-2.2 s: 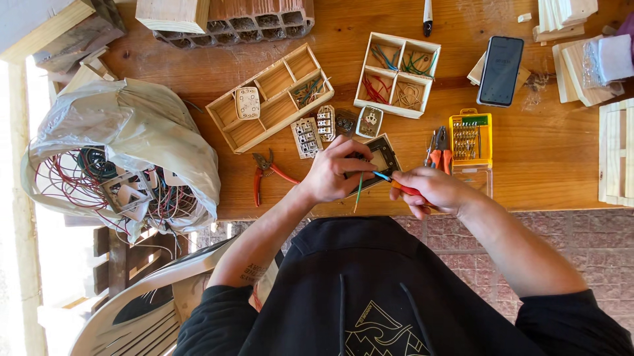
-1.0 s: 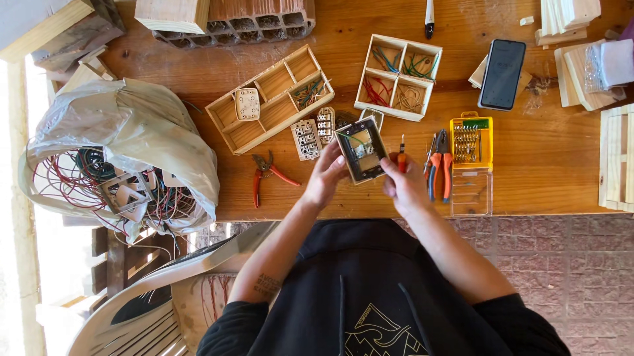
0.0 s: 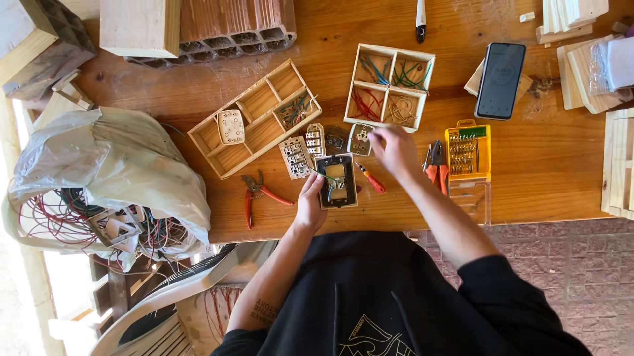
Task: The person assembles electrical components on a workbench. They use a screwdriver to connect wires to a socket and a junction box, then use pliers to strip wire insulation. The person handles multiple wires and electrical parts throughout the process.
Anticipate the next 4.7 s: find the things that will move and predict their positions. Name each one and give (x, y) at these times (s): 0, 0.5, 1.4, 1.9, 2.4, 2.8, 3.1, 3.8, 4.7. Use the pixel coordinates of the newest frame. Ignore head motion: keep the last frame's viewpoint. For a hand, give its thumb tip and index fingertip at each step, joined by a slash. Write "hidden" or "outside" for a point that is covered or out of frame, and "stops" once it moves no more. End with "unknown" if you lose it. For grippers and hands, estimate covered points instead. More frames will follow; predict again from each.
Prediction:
black rectangular socket plate with wires: (336, 181) (332, 179) (340, 189) (334, 205) stops
short red wire: hidden hidden (363, 89) (387, 121) (382, 167) (391, 179) (392, 187) (373, 184) (387, 188)
left hand: (323, 180)/(323, 167) (321, 184)/(319, 171) (334, 184)/(336, 182) (322, 185)/(316, 175) (359, 192)/(356, 187) (361, 208)/(360, 205) (355, 214)/(357, 209) (359, 220)/(364, 229) (365, 224)/(369, 230)
right hand: (370, 135)/(370, 135) (364, 111)/(368, 110) (360, 100)/(363, 98) (386, 128)/(384, 121) (382, 170)/(379, 162) (370, 189)/(371, 183) (370, 189)/(374, 183) (362, 212)/(358, 200) (370, 194)/(375, 189)

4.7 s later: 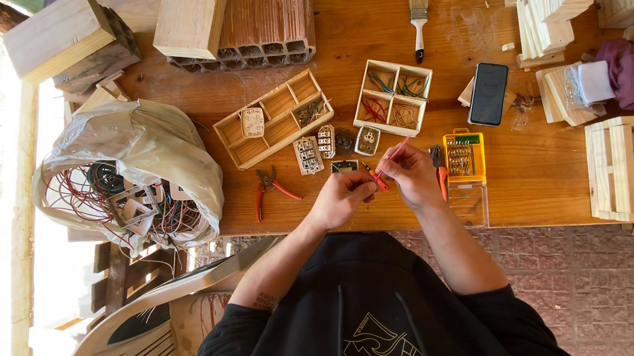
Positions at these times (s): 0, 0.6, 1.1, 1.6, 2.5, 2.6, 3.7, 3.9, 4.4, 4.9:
short red wire: (394, 155) (395, 159) (381, 165) (387, 176) (374, 148) (385, 155) (394, 155) (374, 172) (396, 166) (396, 156)
left hand: (374, 185)/(378, 192) (379, 192)/(383, 199) (356, 160)/(362, 169) (371, 182)/(371, 180) (351, 164)/(355, 169) (361, 170)/(365, 177) (358, 177)/(362, 181) (355, 179)/(358, 181) (334, 192)/(332, 188) (347, 189)/(341, 182)
right hand: (379, 163)/(383, 160) (382, 162)/(392, 168) (392, 166)/(389, 164) (393, 174)/(399, 175) (419, 168)/(414, 162) (396, 177)/(379, 179) (387, 164)/(380, 166) (373, 171)/(380, 166) (392, 160)/(389, 171) (400, 152)/(390, 160)

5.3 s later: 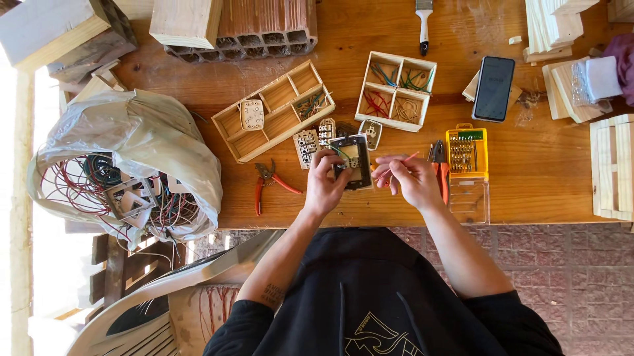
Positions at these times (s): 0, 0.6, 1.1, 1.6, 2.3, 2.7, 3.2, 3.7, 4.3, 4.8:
red and orange screwdriver: hidden hidden hidden hidden hidden hidden (380, 177) (422, 163) (404, 169) (404, 172)
black rectangular socket plate with wires: (351, 163) (361, 169) (360, 173) (363, 175) (363, 171) (363, 166) (359, 154) (360, 147) (366, 150) (366, 152)
short red wire: (396, 166) (419, 177) (405, 176) (397, 178) (384, 172) hidden hidden hidden hidden hidden
left hand: (352, 171)/(343, 163) (359, 178)/(358, 161) (363, 181)/(360, 164) (365, 181)/(361, 165) (368, 176)/(354, 153) (368, 172)/(339, 134) (360, 160)/(334, 132) (359, 155)/(333, 120) (363, 158)/(345, 126) (362, 159)/(345, 127)
right hand: (391, 162)/(378, 162) (389, 174)/(384, 169) (380, 173)/(378, 169) (377, 175)/(373, 168) (382, 168)/(379, 162) (377, 168)/(380, 152) (377, 182)/(380, 171) (412, 168)/(414, 163) (398, 174)/(402, 162) (393, 176)/(398, 165)

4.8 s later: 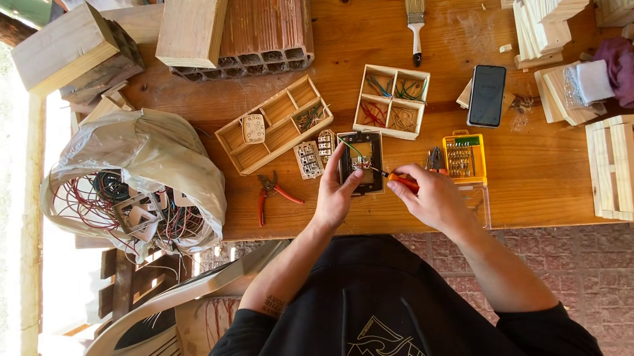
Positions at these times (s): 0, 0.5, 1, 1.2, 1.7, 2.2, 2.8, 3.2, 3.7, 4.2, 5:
left hand: (360, 169)/(342, 139) (359, 172)/(341, 142) (359, 176)/(343, 145) (361, 177)/(344, 145) (359, 175)/(344, 144) (361, 177)/(347, 144) (357, 183)/(345, 152) (359, 180)/(344, 148) (360, 182)/(347, 151) (359, 181)/(346, 151) (351, 172)/(336, 140)
right hand: (391, 184)/(395, 174) (390, 186)/(395, 176) (393, 183)/(396, 179) (392, 192)/(400, 175) (390, 186)/(396, 176) (391, 176)/(397, 200) (387, 188)/(384, 200) (384, 187)/(387, 180) (386, 186)/(385, 194) stops

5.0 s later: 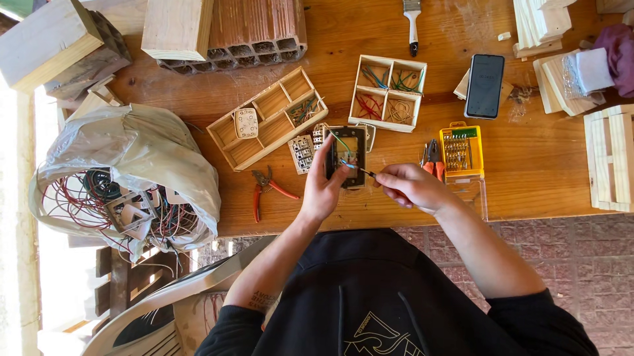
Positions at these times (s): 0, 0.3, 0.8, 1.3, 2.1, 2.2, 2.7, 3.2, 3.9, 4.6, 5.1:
red and orange screwdriver: (386, 181) (402, 183) (406, 187) (388, 182) (410, 168) (411, 169) (394, 190) (382, 186) (393, 174) (429, 170) (395, 176)
black rectangular socket plate with wires: (346, 156) (351, 156) (362, 166) (359, 167) (391, 150) stops
beige square socket: (368, 135) (368, 135) (368, 135) (368, 135) (368, 135) (368, 135) (363, 129) (361, 137) (353, 162) (369, 177) (346, 175)
left hand: (347, 167)/(331, 134) (349, 166)/(331, 134) (360, 175)/(340, 145) (362, 178)/(346, 150) (355, 171)/(353, 166) (354, 167)/(350, 162) (363, 148)/(354, 141) (353, 155)/(349, 151) (360, 167)/(351, 151) (376, 176)/(364, 160) (367, 180)/(355, 163)
right hand: (378, 176)/(378, 188) (396, 179)/(394, 188) (401, 190)/(400, 191) (373, 186)/(374, 186) (401, 169)/(407, 171) (397, 171)/(405, 170) (384, 191)/(388, 193) (363, 180)/(377, 171) (378, 180)/(384, 163) (424, 174)/(435, 157) (389, 181)/(399, 165)

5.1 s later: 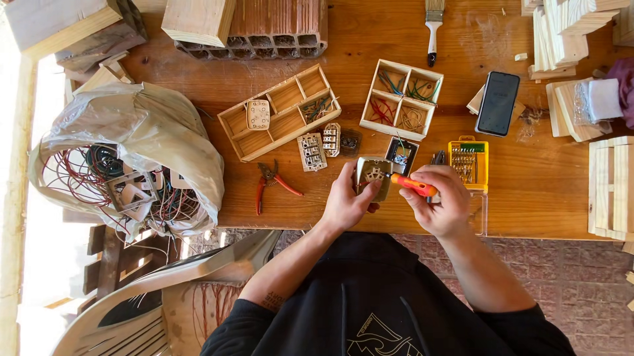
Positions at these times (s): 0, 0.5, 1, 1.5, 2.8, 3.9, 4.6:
red and orange screwdriver: (410, 184) (398, 186) (398, 183) (410, 181) (407, 175) (409, 166) (400, 168)
left hand: (380, 185)/(368, 166) (375, 184)/(365, 168) (378, 187)/(370, 172) (379, 183)/(373, 171) (386, 173)/(377, 159) stops
right hand: (403, 188)/(415, 173) (389, 192)/(397, 174) (403, 193)/(407, 188) (429, 191)/(422, 187) (410, 191)/(409, 182) (421, 175)/(415, 173) (415, 178)/(411, 175)

